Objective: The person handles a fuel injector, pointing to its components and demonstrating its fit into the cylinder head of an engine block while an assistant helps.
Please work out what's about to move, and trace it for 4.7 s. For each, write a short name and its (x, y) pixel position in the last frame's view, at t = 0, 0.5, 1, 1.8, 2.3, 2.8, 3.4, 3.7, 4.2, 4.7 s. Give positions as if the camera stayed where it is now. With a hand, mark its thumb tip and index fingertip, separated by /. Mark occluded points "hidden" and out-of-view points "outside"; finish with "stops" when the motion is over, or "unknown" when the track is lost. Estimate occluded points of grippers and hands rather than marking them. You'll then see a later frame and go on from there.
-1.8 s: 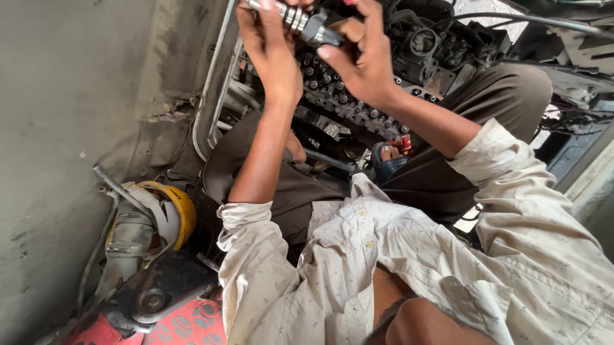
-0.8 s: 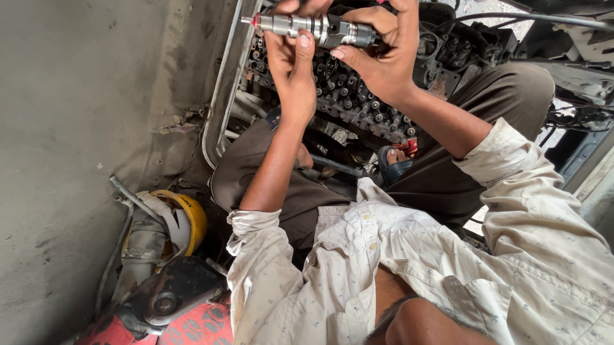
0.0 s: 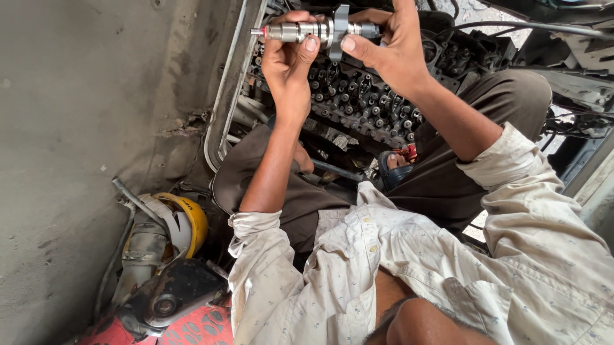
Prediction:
metal fuel injector: (320, 33) (322, 32) (316, 25) (306, 28) (310, 31) (315, 30) (334, 23) (360, 23) (411, 10) outside
left hand: (314, 44)/(304, 20) (313, 41)/(303, 22) (284, 27)/(283, 18) (283, 38)/(282, 18) (294, 41)/(292, 16) (297, 34)/(299, 18) (325, 32)/(317, 7) (348, 31)/(345, 4) (404, 15)/outside outside
right hand: (351, 47)/outside (356, 33)/outside (353, 15)/outside (336, 26)/outside (337, 40)/outside (339, 30)/outside (359, 18)/outside (386, 21)/outside (441, 8)/outside (433, 16)/outside

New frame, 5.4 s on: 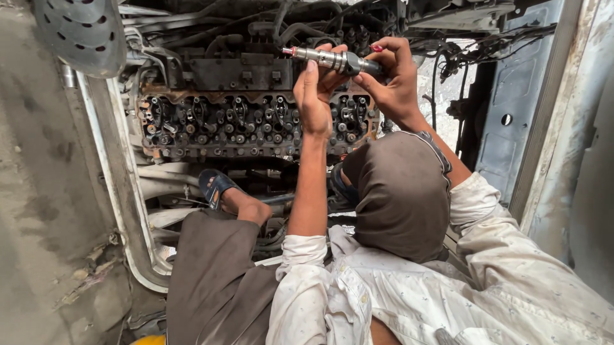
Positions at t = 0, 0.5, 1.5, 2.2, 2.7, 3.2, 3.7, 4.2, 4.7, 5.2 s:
metal fuel injector: (336, 60) (344, 65) (382, 110) (387, 111) (386, 116) (384, 117) (392, 110) (410, 86) (407, 88) (385, 105)
left hand: (307, 63)/(327, 45) (331, 64)/(339, 49) (370, 106)/(380, 109) (374, 110)/(382, 112) (372, 108)/(379, 112) (372, 108)/(382, 113) (328, 112)/(330, 106) (322, 116)/(325, 110) (321, 116)/(324, 112) (332, 115)/(335, 112)
right hand: (354, 77)/(377, 47) (360, 82)/(386, 55) (392, 113)/(408, 98) (388, 113)/(401, 95) (384, 119)/(393, 97) (379, 118)/(389, 105) (391, 113)/(404, 102) (417, 88)/(445, 69) (413, 88)/(440, 68) (382, 109)/(398, 96)

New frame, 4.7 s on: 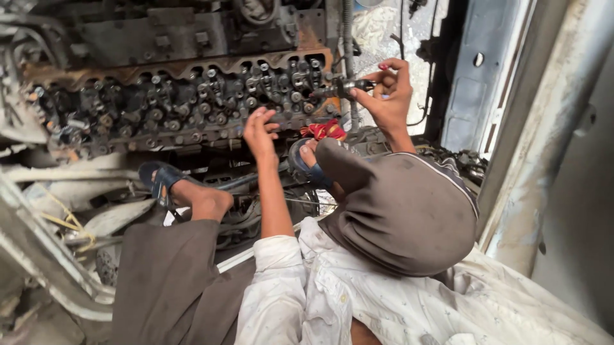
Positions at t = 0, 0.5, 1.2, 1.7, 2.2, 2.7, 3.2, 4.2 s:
metal fuel injector: (347, 88) (314, 103) (316, 110) (313, 111) (315, 108) (314, 107) (314, 107) (306, 116)
left hand: (259, 115)/(263, 108) (271, 113)/(276, 107) (276, 114)/(280, 108) (278, 113)/(283, 107) (282, 110)/(286, 105) (283, 110)/(287, 104) (287, 111)/(290, 105) (318, 99)/(306, 101)
right hand: (354, 90)/(381, 67) (324, 110)/(339, 95) (325, 112)/(336, 101) (325, 113)/(336, 97) (325, 106)/(334, 94) (323, 107)/(332, 96) (323, 107)/(331, 97) (335, 114)/(355, 79)

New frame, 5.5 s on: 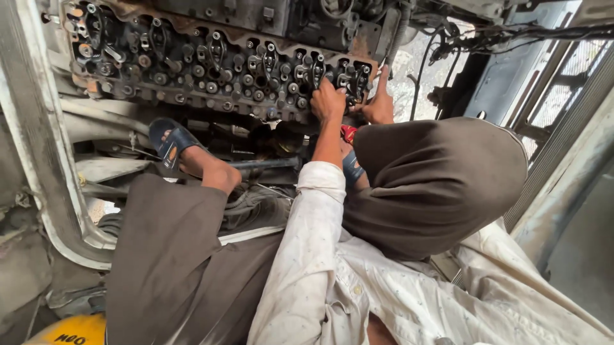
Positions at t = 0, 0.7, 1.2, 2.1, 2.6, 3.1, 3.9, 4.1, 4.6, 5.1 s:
left hand: (344, 88)/(329, 81) (344, 88)/(331, 85) (335, 102)/(324, 105) (338, 88)/(326, 97) (334, 91)/(330, 106) (320, 91)/(321, 105) outside outside outside outside
right hand: (356, 104)/(392, 63) (354, 109)/(393, 63) (349, 106)/(388, 68) (343, 109)/(379, 67) (341, 108)/(374, 67) (359, 102)/(387, 74) unknown

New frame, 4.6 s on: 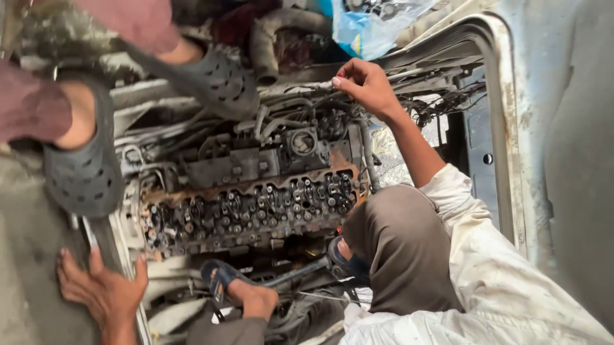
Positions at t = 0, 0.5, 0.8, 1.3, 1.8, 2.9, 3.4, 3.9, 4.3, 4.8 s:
left hand: (138, 256)/(96, 251) (137, 260)/(94, 253) (144, 266)/(102, 257) (137, 267)/(100, 259) (133, 260)/(94, 244) (110, 252)/(85, 228) (107, 265)/(78, 249) (194, 14)/outside outside outside
right hand: (336, 80)/(340, 79) outside outside (292, 8)/(303, 24) (277, 19)/(287, 34) unknown

